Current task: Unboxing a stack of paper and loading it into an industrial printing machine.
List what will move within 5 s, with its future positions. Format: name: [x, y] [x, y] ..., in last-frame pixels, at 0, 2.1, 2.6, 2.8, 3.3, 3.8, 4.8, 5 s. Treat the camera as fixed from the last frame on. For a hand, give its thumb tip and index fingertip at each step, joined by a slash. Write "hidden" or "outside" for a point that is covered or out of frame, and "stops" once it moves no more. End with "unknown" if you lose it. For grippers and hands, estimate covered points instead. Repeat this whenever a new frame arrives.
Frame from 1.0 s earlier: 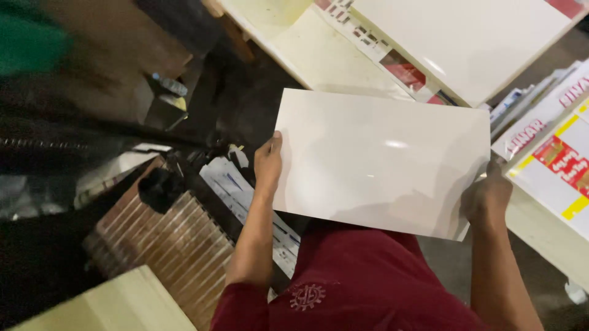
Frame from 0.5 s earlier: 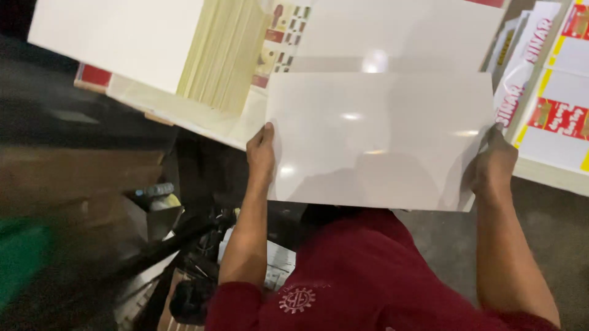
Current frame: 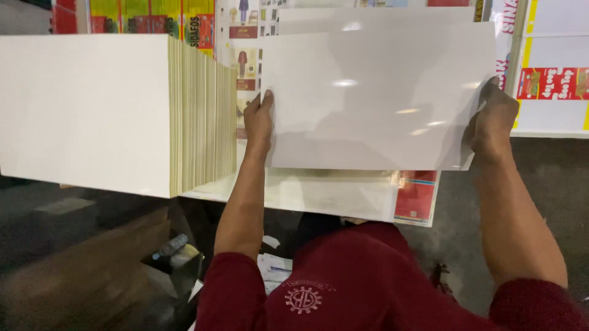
batch of glossy white paper sheets: [375, 97] [355, 98] [351, 98] [352, 97] [358, 95] [358, 89] [367, 66] [370, 65]
left hand: [268, 92]/[270, 90] [275, 119]/[276, 105] [269, 123]/[264, 106] [268, 123]/[263, 106] [274, 125]/[261, 102] [273, 125]/[267, 114] [256, 74]/[271, 85] [265, 74]/[272, 78]

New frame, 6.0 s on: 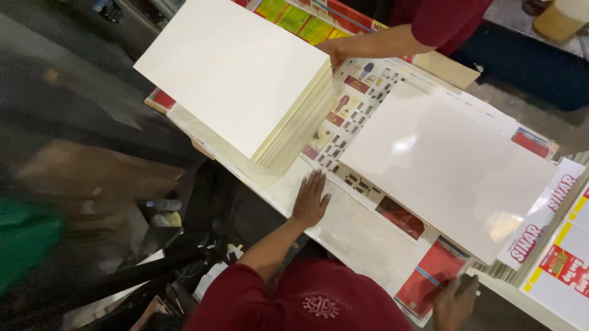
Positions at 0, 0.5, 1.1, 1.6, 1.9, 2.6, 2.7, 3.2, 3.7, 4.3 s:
left hand: [329, 195]/[323, 175] [322, 211]/[314, 188] [315, 220]/[320, 199] [376, 296]/[375, 294] outside outside outside outside outside outside
right hand: [458, 279]/[473, 273] [433, 278]/[457, 275] [438, 321]/[427, 319] outside outside outside outside outside outside outside

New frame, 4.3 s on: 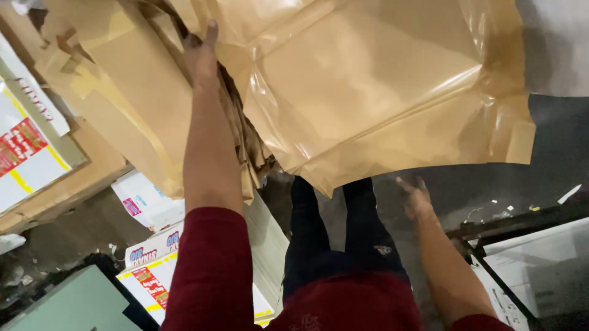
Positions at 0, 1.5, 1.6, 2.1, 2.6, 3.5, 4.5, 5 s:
brown paper wrapper with tape: [373, 69] [386, 63] [350, 64] [159, 104] [205, 124] [189, 104] hidden hidden
left hand: [214, 26]/[199, 29] [261, 97]/[256, 96] [220, 114]/[216, 114] [70, 139]/[30, 132] [166, 104]/[148, 88] [228, 77]/[226, 55] unknown
right hand: [404, 179]/[414, 173] [382, 129]/[402, 119] [356, 120]/[379, 106] [136, 98]/[131, 62] [202, 106]/[202, 90] [265, 189]/[256, 165] [435, 275]/[440, 264] [442, 282]/[446, 269]

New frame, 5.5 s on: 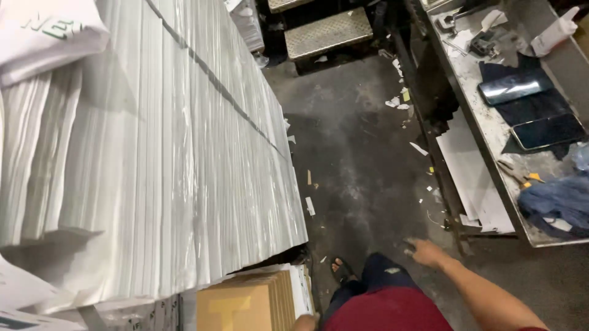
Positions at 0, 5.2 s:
left hand: [318, 306]/[316, 316] outside

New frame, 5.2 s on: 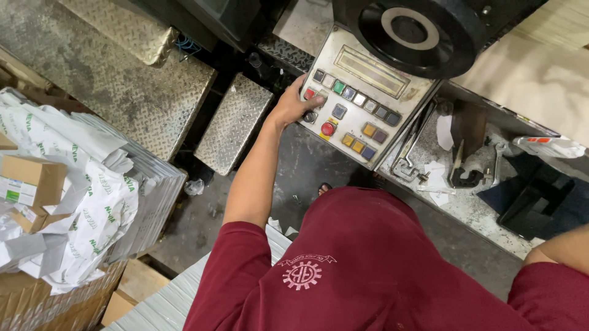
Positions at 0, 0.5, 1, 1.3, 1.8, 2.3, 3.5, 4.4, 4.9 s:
left hand: [324, 100]/[316, 74] [330, 85]/[322, 73] [302, 63]/[318, 75] [295, 62]/[316, 74] [289, 62]/[308, 74] [287, 64]/[303, 74] [295, 67]/[305, 77] [274, 69]/[295, 79] [287, 63]/[292, 82]

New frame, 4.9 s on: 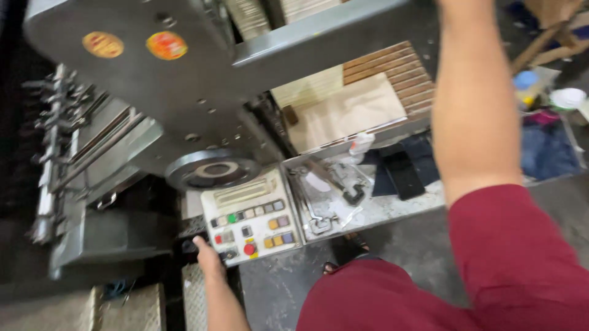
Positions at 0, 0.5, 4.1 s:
left hand: [197, 236]/[214, 243] [189, 245]/[212, 239] [185, 254]/[204, 244]

